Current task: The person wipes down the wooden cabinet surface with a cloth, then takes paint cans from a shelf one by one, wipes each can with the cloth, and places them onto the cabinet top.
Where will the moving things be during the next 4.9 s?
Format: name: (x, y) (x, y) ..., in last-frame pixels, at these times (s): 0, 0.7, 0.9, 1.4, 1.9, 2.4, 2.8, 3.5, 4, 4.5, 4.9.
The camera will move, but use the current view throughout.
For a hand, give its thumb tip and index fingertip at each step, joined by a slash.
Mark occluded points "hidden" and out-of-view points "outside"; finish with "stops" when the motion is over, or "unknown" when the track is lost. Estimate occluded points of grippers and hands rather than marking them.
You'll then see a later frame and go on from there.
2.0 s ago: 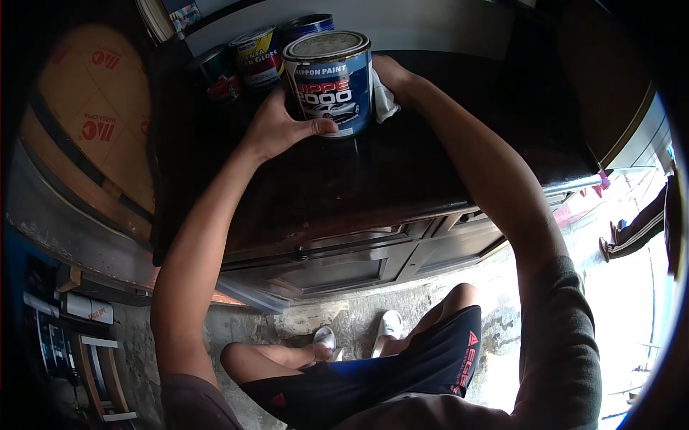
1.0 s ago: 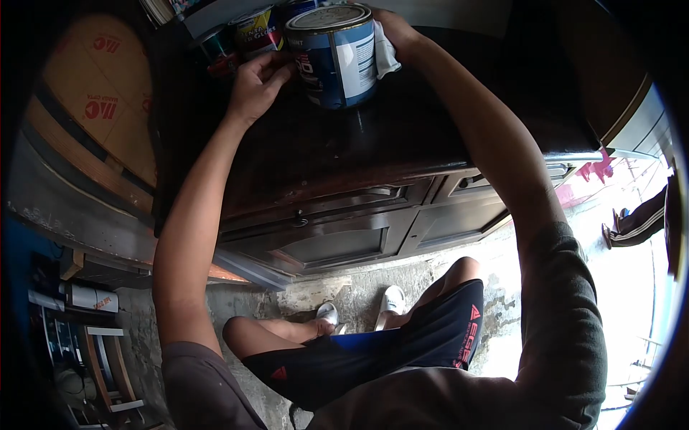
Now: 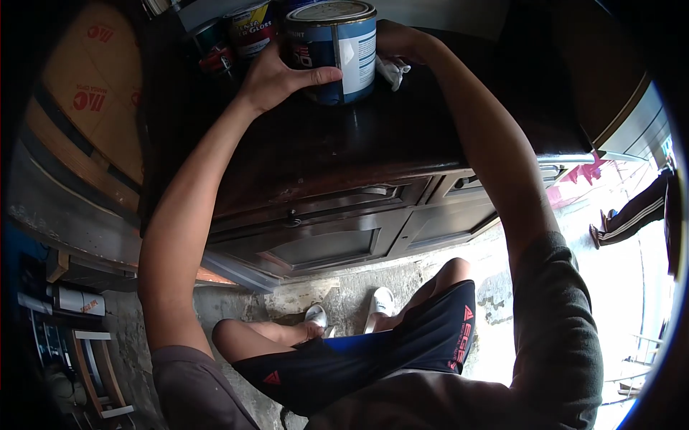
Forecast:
blue Nippon Paint can: (333, 54) (300, 48) (297, 49) (335, 37) (365, 9) outside outside stops
white cloth: (392, 71) (361, 41) (366, 71) (413, 15) (398, 47) (391, 62) (380, 40) (383, 44) (353, 27) (371, 51) (374, 39)
shiny silver paint can: hidden hidden hidden outside outside outside outside (338, 1) (313, 46) (325, 52) (329, 48)
left hand: (338, 78)/(328, 35) (302, 61)/(284, 30) (313, 67)/(279, 36) (369, 54)/(340, 24) (388, 20)/outside outside outside (351, 27)/(337, 9) (313, 78)/(305, 58) (297, 85)/(299, 61) (302, 65)/(296, 44)
right hand: (355, 42)/(359, 43) (349, 24)/(341, 23) (347, 40)/(335, 40) (421, 8)/(421, 7) (407, 26)/(408, 23) (391, 29)/(381, 28) (392, 37)/(378, 28) (384, 30)/(380, 25) (345, 2)/(327, 12) (350, 11)/(338, 23) (352, 6)/(343, 16)

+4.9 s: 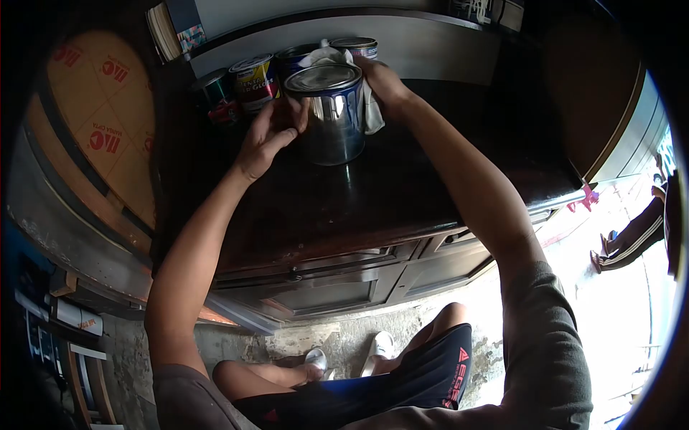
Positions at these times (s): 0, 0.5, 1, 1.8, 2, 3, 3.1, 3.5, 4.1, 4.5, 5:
white cloth: (369, 102) (385, 78) (370, 84) (359, 122) (361, 122) (378, 120) (375, 121) (365, 128) (345, 124) stops
shiny silver paint can: (327, 114) (324, 111) (315, 111) (312, 113) (315, 114) (328, 123) (327, 122) (315, 121) (302, 103) (307, 111) (302, 106)
left hand: (302, 133)/(297, 110) (315, 139)/(301, 113) (319, 139)/(302, 113) (325, 157)/(323, 121) (320, 156)/(320, 120) (329, 162)/(327, 130) (332, 154)/(327, 119) (324, 150)/(317, 109) (307, 115)/(287, 97) (330, 140)/(313, 105) (297, 118)/(286, 99)
right hand: (349, 70)/(340, 79) (391, 39)/(389, 39) (391, 17)/(369, 11) (340, 61)/(320, 69) (348, 60)/(320, 66) (349, 63)/(331, 69) (351, 63)/(333, 69) (347, 65)/(331, 71) (348, 63)/(332, 74) (345, 62)/(331, 71) (342, 65)/(330, 66)

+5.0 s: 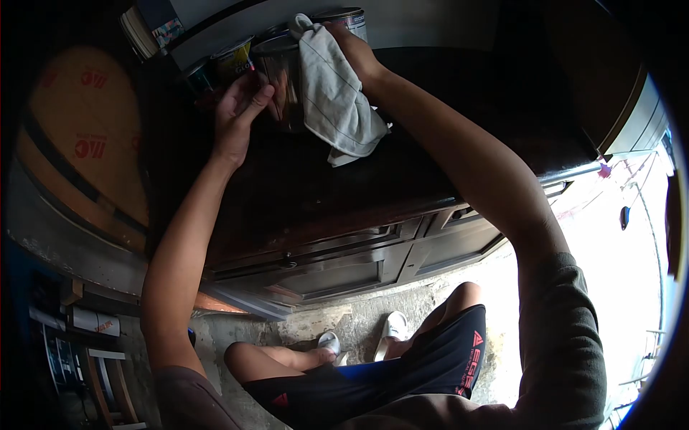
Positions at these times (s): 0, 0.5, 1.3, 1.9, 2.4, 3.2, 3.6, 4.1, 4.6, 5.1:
white cloth: (336, 95) (338, 97) (336, 97) (357, 107) (334, 103) (332, 100) (334, 104) (336, 103) (338, 112) (482, 37)
shiny silver paint can: (281, 82) (280, 79) (275, 79) (297, 101) (279, 84) (276, 78) (278, 86) (285, 75) (287, 68) (390, 38)
left hand: (275, 94)/(265, 77) (317, 112)/(299, 91) (310, 113)/(289, 91) (291, 125)/(281, 95) (285, 99)/(280, 97) (279, 101)/(273, 93) (307, 121)/(295, 90) (280, 100)/(274, 89) (300, 111)/(284, 102) (401, 65)/(376, 54)
right hand: (320, 32)/(309, 37) (314, 45)/(296, 44) (323, 33)/(302, 49) (322, 44)/(308, 47) (328, 35)/(315, 47) (328, 40)/(313, 51) (328, 39)/(313, 50) (330, 38)/(319, 57) (324, 45)/(325, 61) (514, 41)/(494, 38)

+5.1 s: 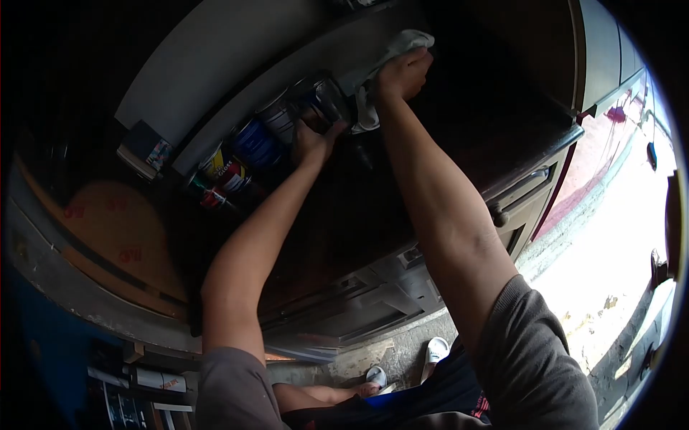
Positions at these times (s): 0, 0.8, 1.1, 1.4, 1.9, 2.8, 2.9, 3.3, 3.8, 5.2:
white cloth: (388, 62) (356, 76) (355, 77) (353, 94) (347, 95) (322, 79) (326, 77) (235, 170) (245, 154) (318, 141)
shiny silver paint can: (320, 103) (323, 87) stops
white drip-stained paint can with red and navy label: hidden outside outside outside (262, 170) (267, 168) (269, 167) (281, 182) (282, 170) (273, 168)
left hand: (335, 127)/(311, 126) outside outside/(361, 4) (358, 4)/(342, 18) (277, 191)/(271, 178) (280, 196)/(275, 171) (283, 196)/(278, 168) (282, 194)/(267, 162) (288, 194)/(276, 163) (286, 195)/(278, 178)
right hand: (417, 48)/(404, 54) (355, 84)/(356, 90) (354, 84)/(355, 91) (366, 78)/(364, 83) (349, 77)/(356, 70) (308, 47)/(324, 22) (302, 47)/(321, 24) (235, 178)/(239, 153) (228, 154)/(244, 143) (242, 136)/(258, 130)

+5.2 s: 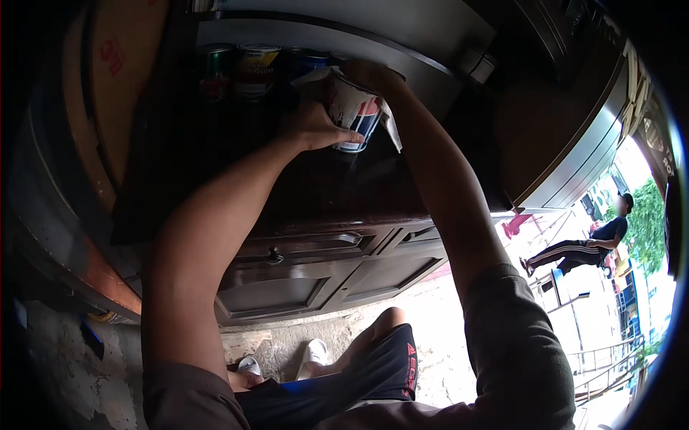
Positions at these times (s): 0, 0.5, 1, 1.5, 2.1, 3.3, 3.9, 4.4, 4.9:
white cloth: (390, 123) (359, 101) (364, 84) (376, 96) (379, 102) (378, 127) (371, 130) (363, 127) (352, 130)
white drip-stained paint can with red and navy label: (355, 112) (347, 118) (349, 116) (347, 114) (346, 118) (349, 126) (343, 119) (340, 120) (324, 119)
left hand: (358, 140)/(336, 120) (354, 140)/(337, 106) (350, 141)/(341, 117) (360, 128)/(346, 94) (338, 109)/(340, 96) (348, 125)/(340, 109) (336, 113)/(320, 92) (344, 114)/(339, 95) (331, 113)/(323, 89)
right hand: (341, 66)/(342, 73) (355, 71)/(353, 79) (374, 76)/(354, 75) (376, 83)/(351, 84) (373, 83)/(353, 76) (364, 84)/(334, 92) (403, 72)/(364, 74) (394, 76)/(361, 76) (382, 74)/(349, 81)

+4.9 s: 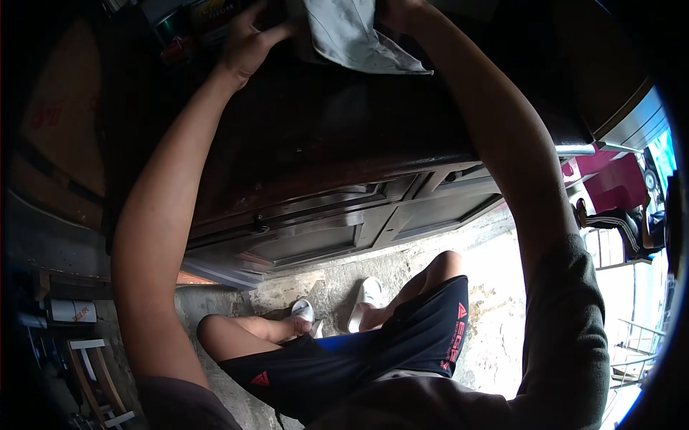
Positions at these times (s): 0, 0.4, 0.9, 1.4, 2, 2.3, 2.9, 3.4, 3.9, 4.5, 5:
white cloth: (350, 37) (360, 39) (363, 44) (381, 48) (357, 51) (352, 50) (350, 34) (354, 32) (347, 31) (348, 29) (333, 28)
white drip-stained paint can with red and navy label: (303, 34) (311, 38) (313, 54) (323, 49) hidden hidden hidden hidden hidden hidden hidden
left hand: (301, 24)/outside (308, 27)/(307, 4) (317, 48)/(325, 16) (324, 45)/(317, 6) (323, 39)/(304, 0) (329, 43)/(307, 5) (325, 41)/(313, 2) (335, 48)/outside (327, 41)/outside (321, 29)/outside (334, 30)/outside

